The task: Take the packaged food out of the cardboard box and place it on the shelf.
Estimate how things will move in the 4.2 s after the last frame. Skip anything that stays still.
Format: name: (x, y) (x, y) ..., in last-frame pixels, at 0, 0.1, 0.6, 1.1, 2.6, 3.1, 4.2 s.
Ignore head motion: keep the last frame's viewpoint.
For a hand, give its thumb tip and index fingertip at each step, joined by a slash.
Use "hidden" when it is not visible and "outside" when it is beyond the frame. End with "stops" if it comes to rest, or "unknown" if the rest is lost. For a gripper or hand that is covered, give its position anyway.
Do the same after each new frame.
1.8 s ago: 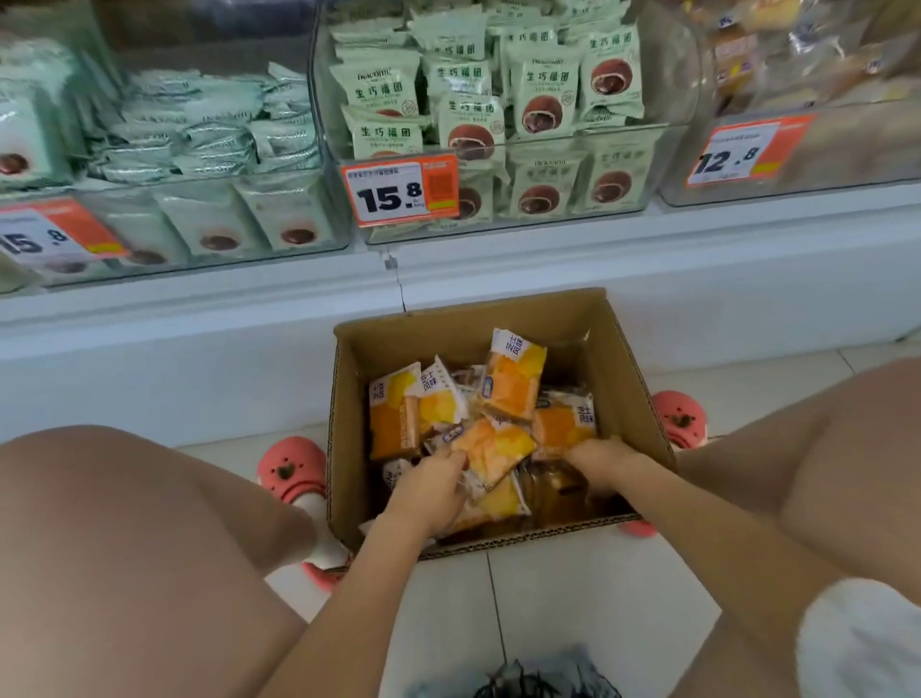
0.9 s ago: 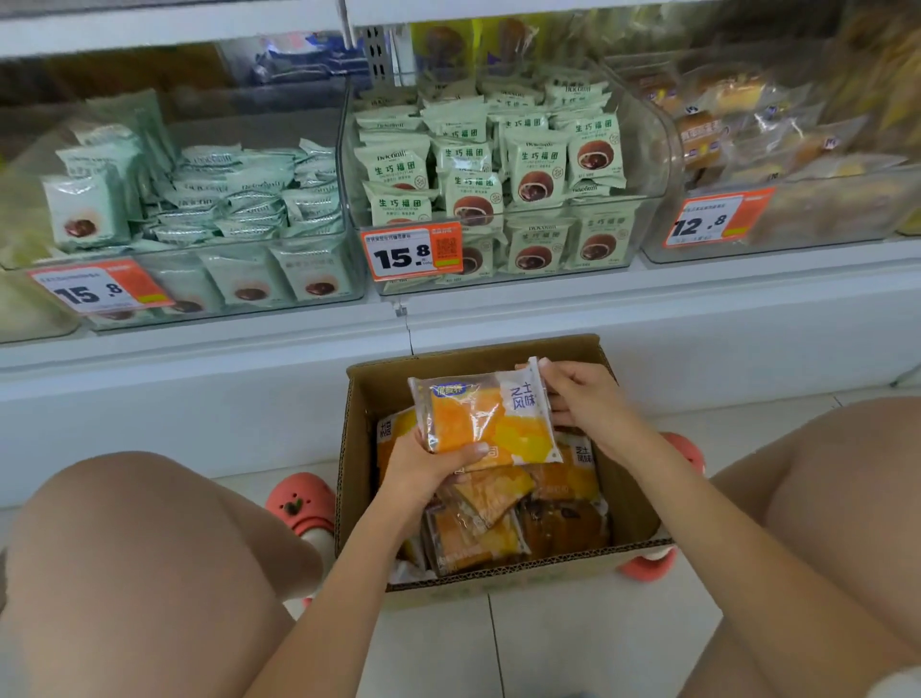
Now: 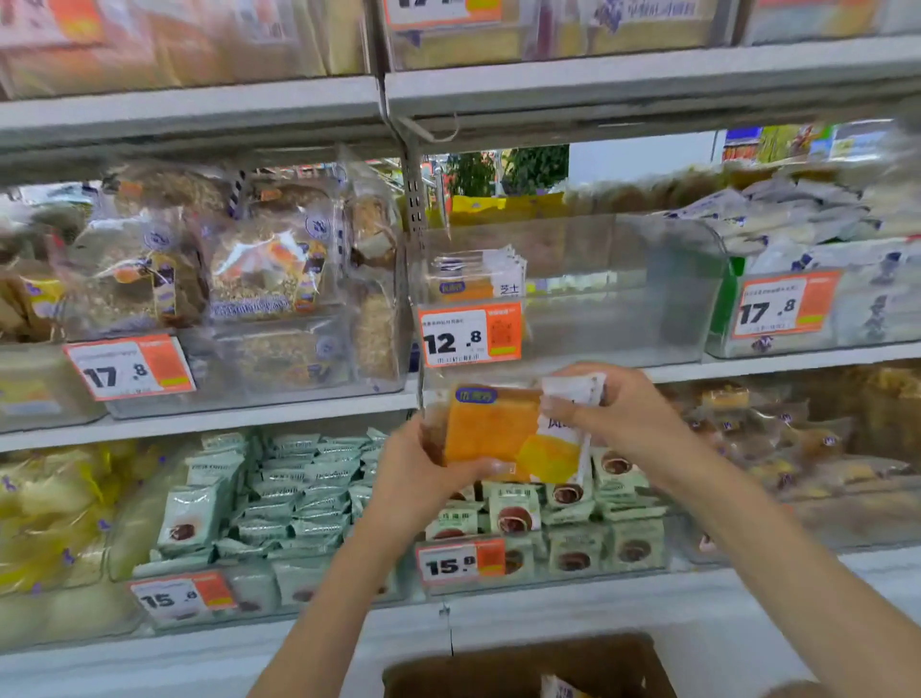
orange toast packet: (515, 429) (543, 316) (474, 278) (471, 274) hidden hidden hidden
orange toast packet: hidden hidden hidden hidden outside outside (499, 262)
left hand: (503, 464)/(477, 428) (481, 348)/(438, 334) (494, 299)/(467, 302) (486, 301)/(466, 300) outside outside (487, 294)/(468, 309)
right hand: (540, 404)/(541, 391) (566, 291)/(572, 278) (477, 289)/(491, 267) (486, 278)/(497, 255) outside outside (502, 243)/(513, 227)

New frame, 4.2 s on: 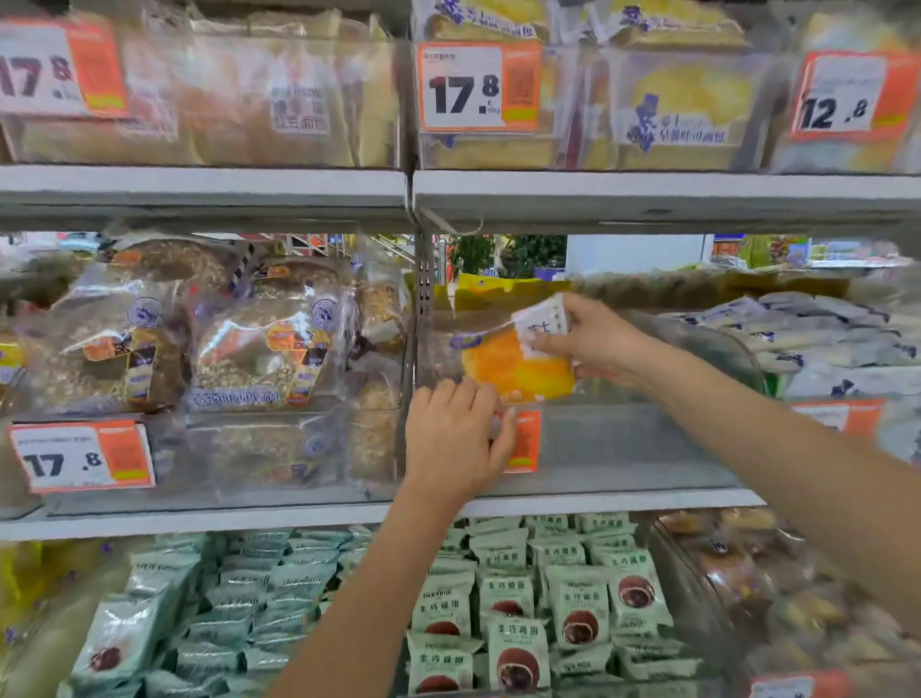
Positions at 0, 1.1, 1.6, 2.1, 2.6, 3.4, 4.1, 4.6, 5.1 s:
orange toast packet: (515, 360) (487, 372) (487, 372) (487, 372) (487, 372) (487, 372) (487, 372) hidden hidden
orange toast packet: outside outside outside outside outside (522, 314) (492, 365) hidden hidden
left hand: (503, 397)/(479, 410) outside outside outside outside (490, 310)/(473, 269) (446, 384)/(439, 363) outside outside
right hand: (520, 341)/(531, 324) outside outside outside outside (540, 315)/(558, 276) (516, 390)/(531, 366) outside outside

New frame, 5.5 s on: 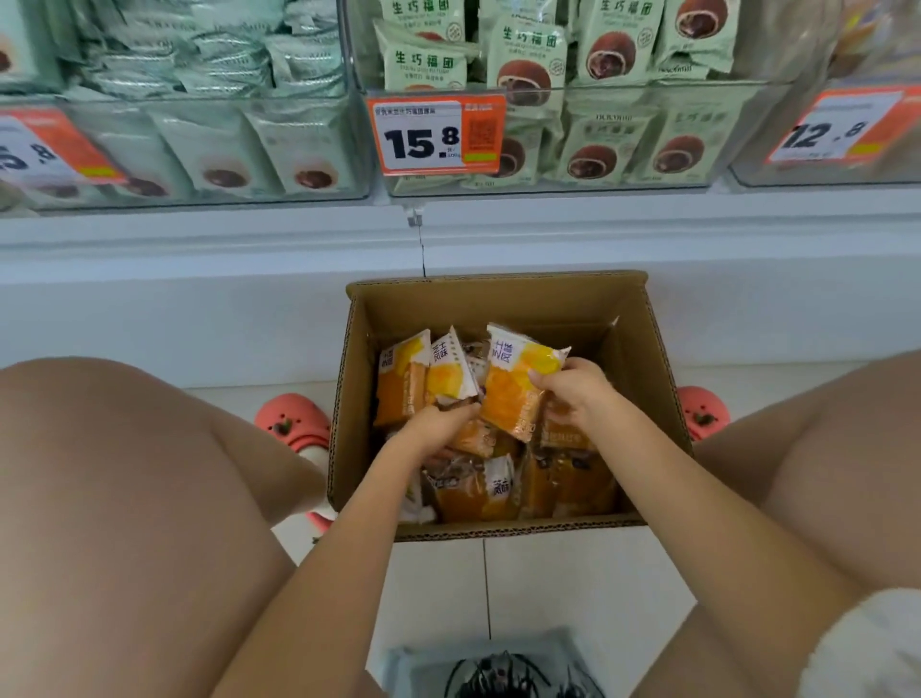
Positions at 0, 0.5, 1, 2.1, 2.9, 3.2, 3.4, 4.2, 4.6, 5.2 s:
orange toast packet: (518, 381) (497, 346) (533, 246) hidden hidden hidden hidden hidden hidden hidden
orange toast packet: (491, 383) (491, 383) (491, 383) (491, 383) (491, 383) (491, 383) (491, 383) (501, 385) (526, 342) (622, 116)
left hand: (482, 401)/(467, 411) (403, 282)/(451, 319) (372, 54)/(474, 127) unknown
right hand: (528, 374)/(537, 363) (544, 339)/(541, 330) (648, 186)/(618, 206) unknown

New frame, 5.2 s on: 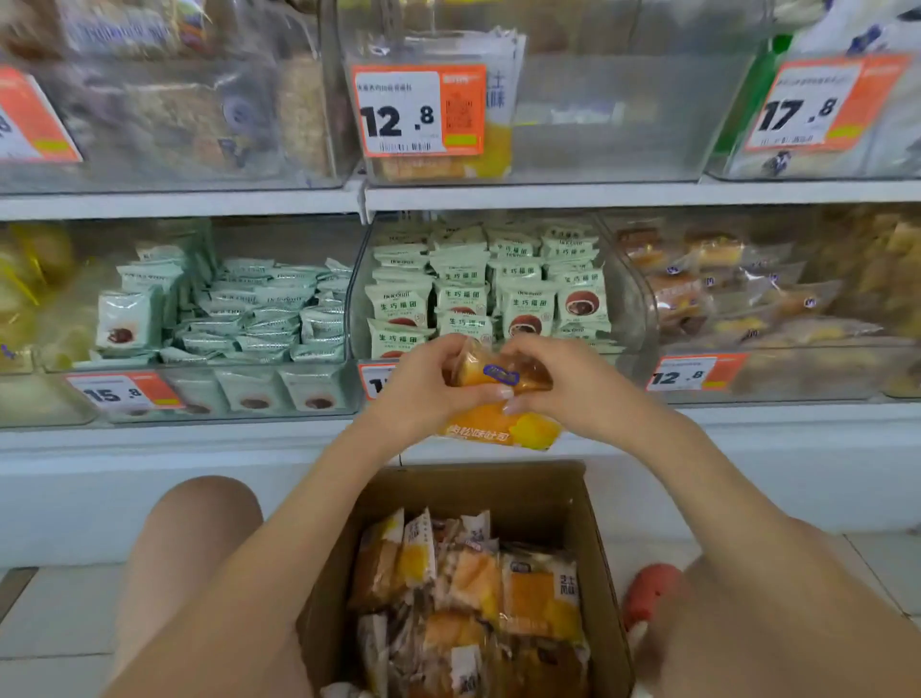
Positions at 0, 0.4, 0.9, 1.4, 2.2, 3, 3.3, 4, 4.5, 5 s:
orange toast packet: (504, 399) outside (575, 15) (553, 77) stops
orange toast packet: (541, 596) (541, 596) (541, 596) (541, 596) (541, 596) (541, 596) (529, 586) (507, 603) (489, 561) (463, 520)
left hand: (514, 388)/(485, 372) (486, 47)/(461, 47) (480, 51)/(457, 59) (481, 49)/(458, 67) (473, 45)/(456, 72) (441, 605)/(449, 566) (440, 606)/(449, 566) (472, 550)/(472, 583) (423, 518)/(453, 539) (393, 498)/(433, 509)
right hand: (497, 411)/(492, 358) outside (565, 32)/outside (537, 85)/(544, 48) outside (512, 573)/(508, 534) (530, 586)/(521, 541) (482, 550)/(482, 545) (559, 510)/(537, 547) (536, 525)/(520, 543)

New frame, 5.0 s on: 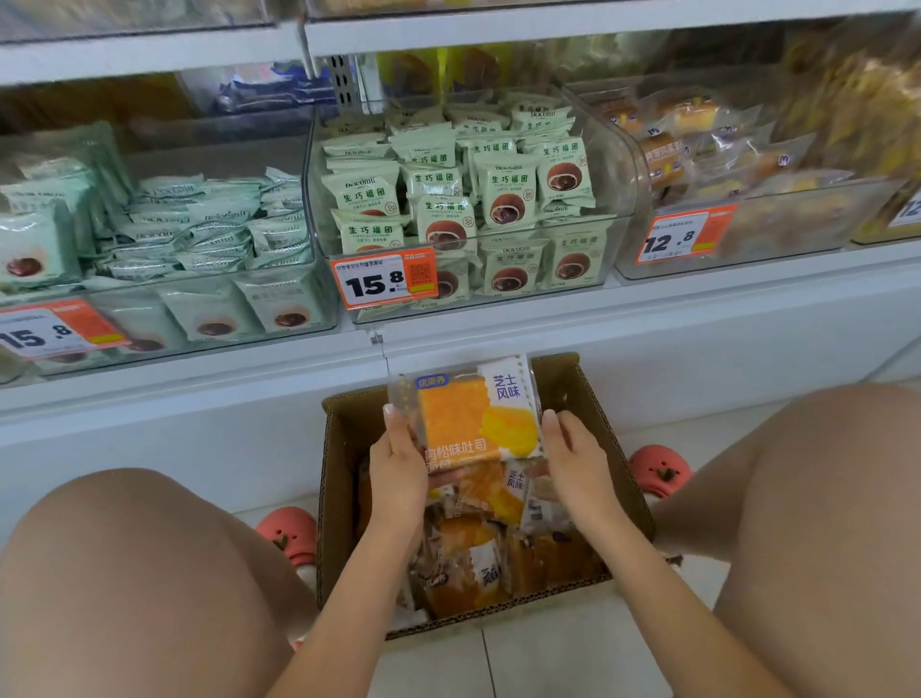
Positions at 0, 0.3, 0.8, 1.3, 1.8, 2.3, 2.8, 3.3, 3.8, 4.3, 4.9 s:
orange toast packet: (471, 416) (477, 416) (501, 167) outside outside outside outside stops
orange toast packet: (550, 561) (550, 561) (550, 561) (550, 561) (550, 561) (550, 561) (550, 561) (550, 561) (550, 558) (509, 489) (461, 392)
left hand: (395, 403)/(438, 411) (395, 404)/(445, 418) (398, 89)/(452, 165) outside outside outside outside (447, 459)/(448, 436) (411, 516)/(414, 513) (483, 489)/(472, 476) (475, 421)/(475, 417)
right hand: (547, 406)/(531, 430) (552, 413)/(531, 436) (484, 173)/(495, 112) outside outside outside outside (510, 439)/(509, 442) (553, 527)/(539, 503) (514, 482)/(513, 470) (512, 386)/(504, 383)

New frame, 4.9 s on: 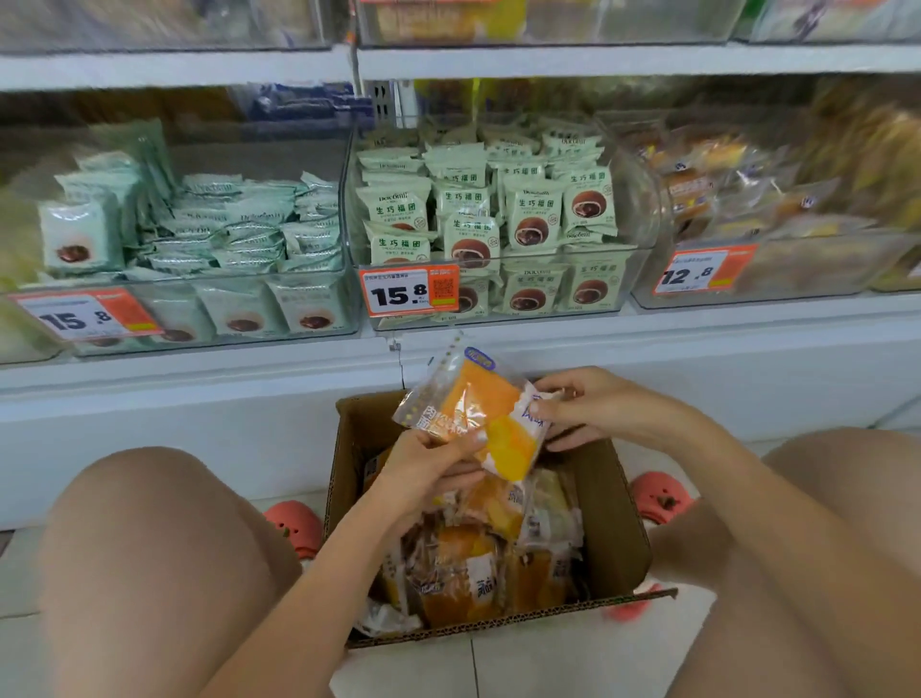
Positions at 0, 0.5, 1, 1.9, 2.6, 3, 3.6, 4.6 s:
orange toast packet: (475, 407) (475, 327) (444, 287) (468, 151) outside outside outside hidden
left hand: (485, 436)/(485, 432) (478, 343)/(469, 322) (444, 293)/(454, 287) (478, 162)/(486, 180) outside outside outside (394, 541)/(391, 536)
right hand: (524, 405)/(516, 401) (557, 275)/(546, 319) (563, 254)/(526, 278) (583, 51)/(587, 47) outside outside outside (443, 473)/(445, 471)

